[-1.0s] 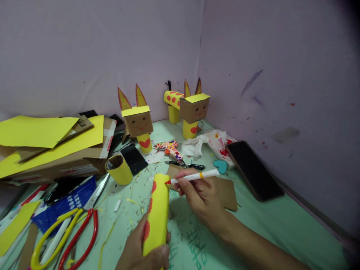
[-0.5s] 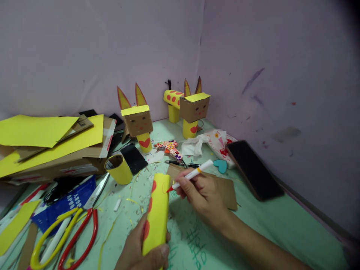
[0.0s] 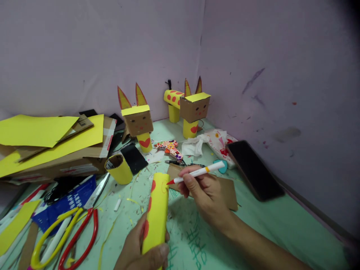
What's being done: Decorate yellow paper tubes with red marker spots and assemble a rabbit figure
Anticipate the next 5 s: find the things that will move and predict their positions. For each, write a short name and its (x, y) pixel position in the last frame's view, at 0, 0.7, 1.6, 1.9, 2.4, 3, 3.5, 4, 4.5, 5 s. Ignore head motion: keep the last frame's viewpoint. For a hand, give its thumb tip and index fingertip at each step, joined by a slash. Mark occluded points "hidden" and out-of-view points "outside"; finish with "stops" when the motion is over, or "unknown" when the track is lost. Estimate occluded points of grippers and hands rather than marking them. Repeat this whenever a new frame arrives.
white marker with red tip: (196, 173) (188, 184) (188, 181) (191, 182) (192, 184) (184, 198) (182, 196) (185, 194) (185, 187) (177, 192)
left hand: (171, 241)/(167, 225) (150, 211)/(161, 227) (152, 213)/(163, 223) (153, 214)/(164, 219) (149, 213)/(157, 210) (150, 213)/(154, 198) (150, 216)/(154, 205) (152, 217)/(157, 206) (161, 249)/(163, 214) (166, 249)/(164, 207)
right hand: (184, 174)/(178, 178) (175, 189)/(170, 192) (177, 185)/(173, 195) (177, 186)/(171, 189) (179, 188)/(175, 193) (168, 207)/(164, 211) (169, 205)/(168, 216) (173, 201)/(170, 210) (170, 191)/(177, 179) (159, 222)/(164, 195)

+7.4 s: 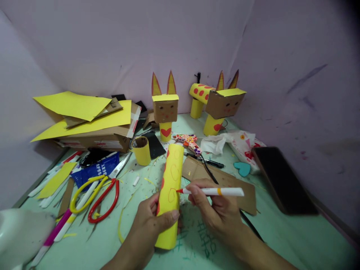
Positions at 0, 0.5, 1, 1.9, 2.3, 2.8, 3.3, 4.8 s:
long yellow paper tube with red spots: (170, 193) (170, 193) (171, 192) (172, 185) (168, 182) stops
white marker with red tip: (209, 191) (208, 193) (207, 195) (199, 188) (222, 181) (206, 195) (201, 198) (208, 192)
left hand: (183, 212)/(179, 200) (183, 214)/(180, 203) (184, 214)/(181, 200) (189, 222)/(183, 185) (183, 214)/(175, 189) (186, 216)/(176, 182) (185, 219)/(177, 185) (187, 222)/(176, 180)
right hand: (192, 191)/(187, 191) (190, 192)/(186, 199) (191, 191)/(185, 200) (178, 195)/(189, 182) (205, 174)/(195, 180) (186, 193)/(182, 197) (182, 197)/(178, 206) (188, 190)/(185, 199)

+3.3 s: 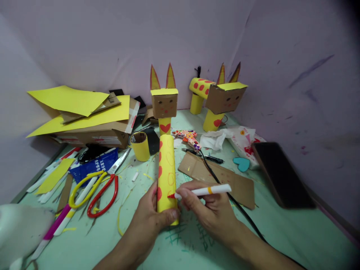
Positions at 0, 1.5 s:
white marker with red tip: (200, 192) (207, 187)
right hand: (181, 191)/(176, 200) (187, 184)/(184, 194)

